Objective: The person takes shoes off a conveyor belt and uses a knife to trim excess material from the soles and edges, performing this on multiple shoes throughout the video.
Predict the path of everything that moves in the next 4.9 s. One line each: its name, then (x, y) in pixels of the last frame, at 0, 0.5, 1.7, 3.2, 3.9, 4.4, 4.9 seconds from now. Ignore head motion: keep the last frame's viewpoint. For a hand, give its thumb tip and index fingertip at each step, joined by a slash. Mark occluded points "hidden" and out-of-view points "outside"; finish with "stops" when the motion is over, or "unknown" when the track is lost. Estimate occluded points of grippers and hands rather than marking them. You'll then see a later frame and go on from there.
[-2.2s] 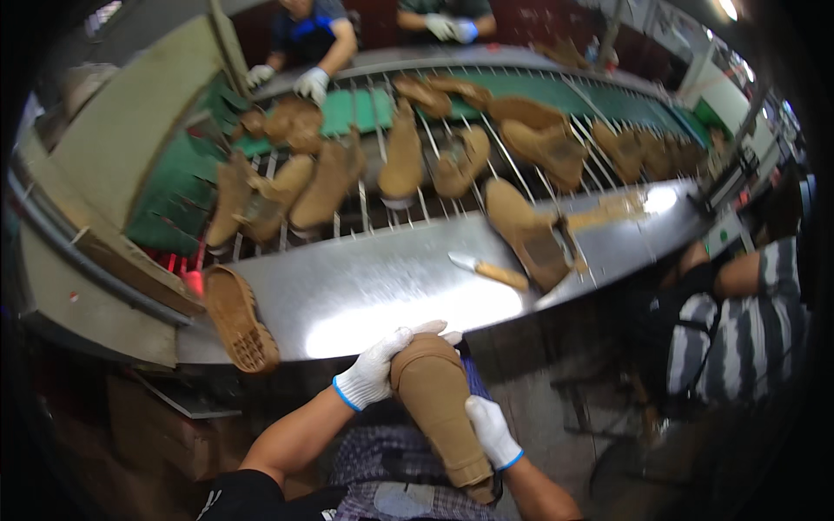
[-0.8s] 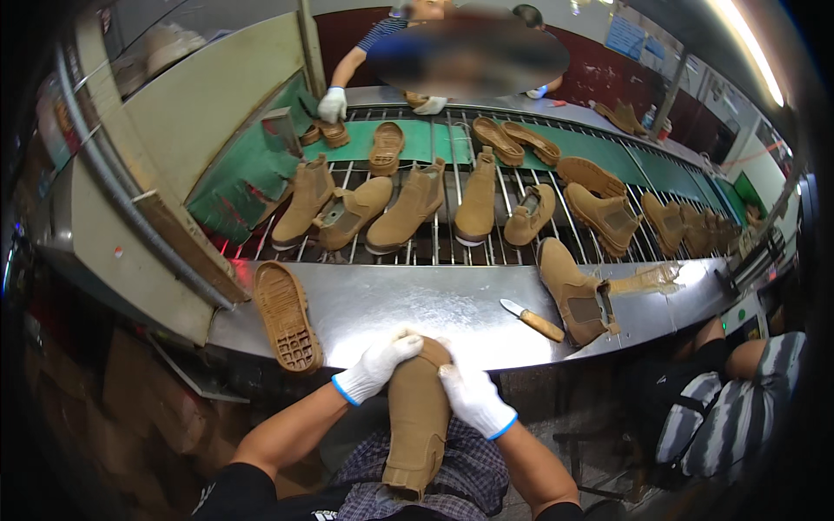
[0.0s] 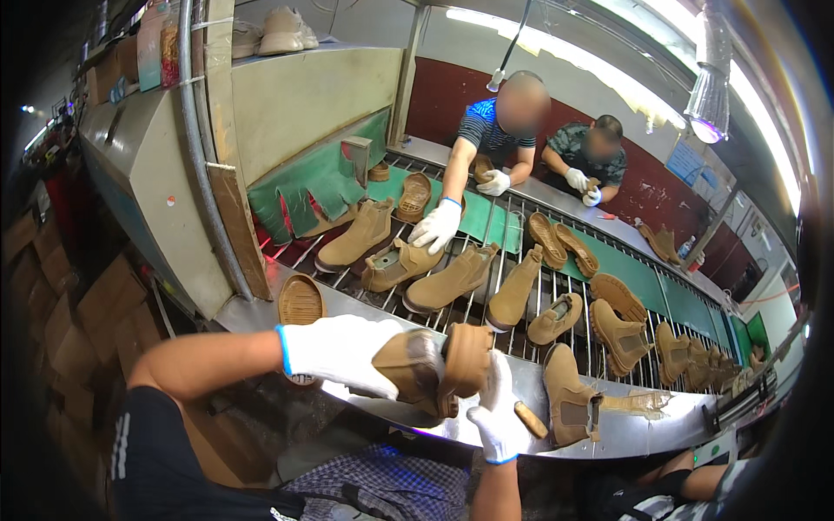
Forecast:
tan suede boot with lug sole: (424, 371) (423, 385) (507, 391) (430, 469) (407, 463) (395, 462) (408, 466)
left hand: (398, 397)/(397, 345) (384, 431)/(366, 363) (454, 411)/(464, 379) (402, 520)/(420, 513) (360, 503)/(382, 503) (408, 467)/(403, 449) (425, 479)/(397, 448)
right hand: (465, 412)/(497, 356) (528, 379)/(504, 342) (520, 415)/(530, 373) (442, 515)/(458, 498) (411, 492)/(418, 497) (416, 477)/(431, 470) (424, 482)/(459, 464)

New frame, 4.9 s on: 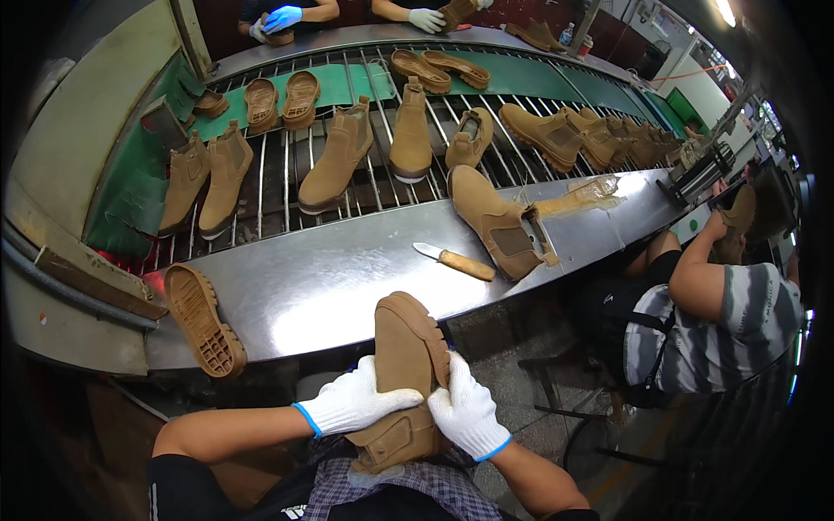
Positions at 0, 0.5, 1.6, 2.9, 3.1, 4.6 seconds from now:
tan suede boot with lug sole: (405, 384) (397, 388) (387, 386) (390, 382) (393, 382) (318, 275)
wooden-handled knife: (457, 262) (457, 262) (457, 262) (457, 262) (457, 262) (359, 317)
left hand: (428, 395)/(384, 368) (410, 394)/(385, 364) (404, 370)/(355, 349) (405, 381)/(372, 355) (407, 386)/(373, 355) (297, 281)/(278, 210)
right hand: (432, 391)/(453, 350) (420, 406)/(429, 385) (412, 364)/(431, 366) (423, 350)/(427, 331) (414, 339)/(415, 322) (328, 349)/(347, 328)

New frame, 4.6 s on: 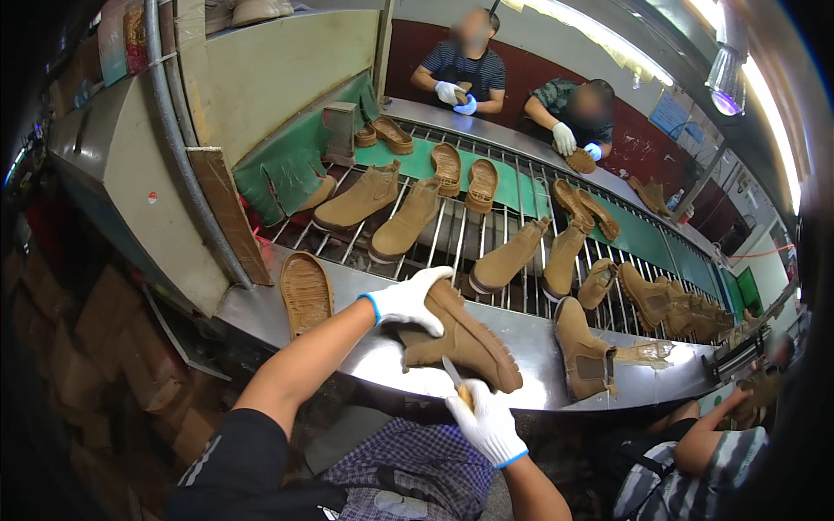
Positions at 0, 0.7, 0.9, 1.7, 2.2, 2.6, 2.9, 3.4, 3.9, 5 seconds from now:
tan suede boot with lug sole: (456, 339) (453, 365) (457, 369) (463, 362) (463, 363) (466, 357) (447, 363) (444, 358) (446, 356) (442, 348)
wooden-handled knife: (460, 387) (450, 368) (495, 367) (477, 365) (463, 371) (499, 377) (497, 373) (500, 364) (490, 353) (482, 348)
left hand: (439, 335)/(444, 269) (435, 378)/(438, 325) (435, 377)/(438, 329) (466, 371)/(466, 324) (462, 371)/(464, 331) (468, 376)/(488, 319) (501, 365)/(505, 322) (498, 350)/(502, 313) (494, 346)/(498, 308) (466, 364)/(478, 304)
right hand: (446, 401)/(461, 391) (449, 376)/(450, 387) (490, 369)/(492, 382) (472, 376)/(490, 380) (467, 388)/(476, 378) (497, 383)/(505, 382) (492, 380)/(495, 381) (503, 370)/(505, 375) (485, 363)/(488, 365) (482, 364)/(488, 358)

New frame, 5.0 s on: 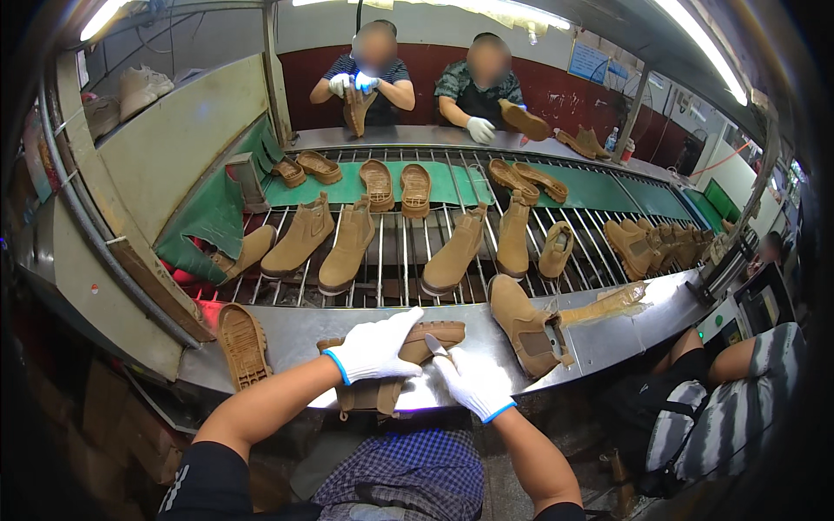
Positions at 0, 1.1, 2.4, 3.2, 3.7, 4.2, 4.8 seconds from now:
tan suede boot with lug sole: (395, 362) (388, 354) (445, 209) stops
wooden-handled knife: (439, 350) (484, 345) (460, 355) stops
tan suede boot upper: (528, 327) (528, 327) (527, 322) (412, 463) (458, 463) (417, 514) (413, 520)
brown rubber sole: (245, 348) (245, 348) (255, 358) (287, 432) (360, 434) (392, 459) (399, 451)
left hand: (419, 372)/(416, 310) (418, 338)/(398, 305) (241, 317)/(231, 302) (278, 415)/(293, 379) (371, 434)/(391, 385) (417, 430)/(438, 438) (424, 421)/(443, 428)
right hand: (437, 367)/(445, 359) (461, 374)/(480, 351) (543, 332)/(559, 313) (427, 512)/(436, 488) (492, 448)/(443, 444) (442, 505)/(420, 497) (441, 509)/(415, 507)

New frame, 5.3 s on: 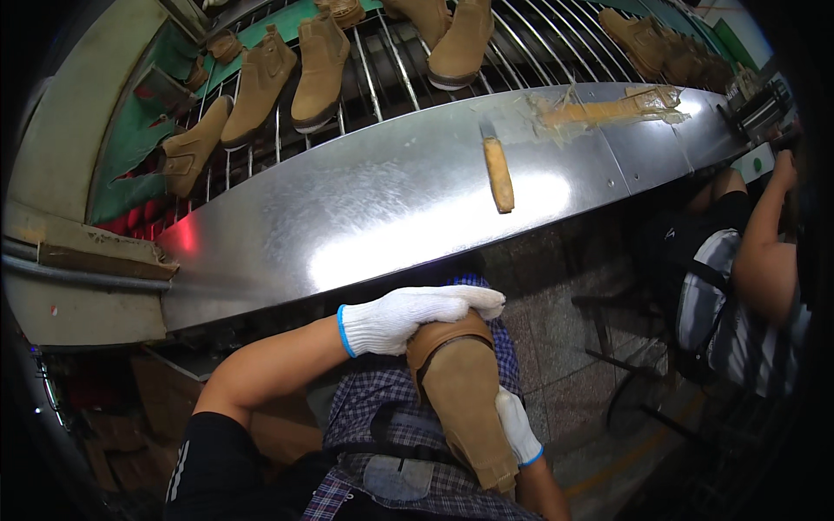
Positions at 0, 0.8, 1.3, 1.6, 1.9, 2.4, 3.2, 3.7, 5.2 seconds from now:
tan suede boot upper: (467, 406) (431, 362) (346, 327) (340, 334) (348, 337) (262, 294) (250, 270) (252, 263) (302, 290)
brown rubber sole: (435, 344) (405, 283) (356, 261) (335, 255) (314, 249) (261, 234) (372, 160) (303, 234) (371, 304)
left hand: (467, 303)/(497, 303) (386, 254)/(441, 247) (319, 227)/(347, 230) (323, 253)/(348, 239) (284, 223)/(324, 217) (224, 325)/(248, 274) (236, 323)/(195, 246) (265, 317)/(241, 228) (282, 348)/(252, 214)
right hand: (497, 390)/(469, 383) (463, 345)/(445, 349) (426, 230)/(437, 217) (325, 228)/(324, 205) (296, 260)/(306, 240) (444, 153)/(408, 223) (440, 123)/(375, 98) (290, 339)/(276, 145) (373, 318)/(406, 151)

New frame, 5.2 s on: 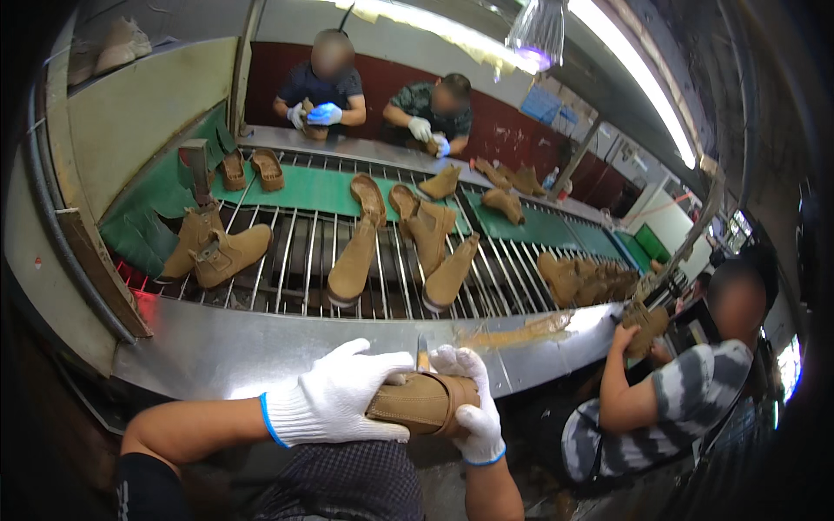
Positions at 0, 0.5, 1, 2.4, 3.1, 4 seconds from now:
tan suede boot upper: (413, 402) (407, 435) (392, 450) (345, 468) (344, 476) (345, 475)
brown rubber sole: (459, 405) (432, 414) (422, 444) (380, 466) stops
left hand: (403, 429)/(413, 362) (409, 469)/(409, 434) (398, 494)/(419, 471) outside/(354, 512) (362, 456)/(337, 457) (367, 474)/(324, 448)
right hand: (460, 410)/(456, 351) (451, 443)/(453, 403) (443, 480)/(449, 452) (365, 497)/(382, 492) (376, 453)/(371, 464) (369, 483)/(392, 460)

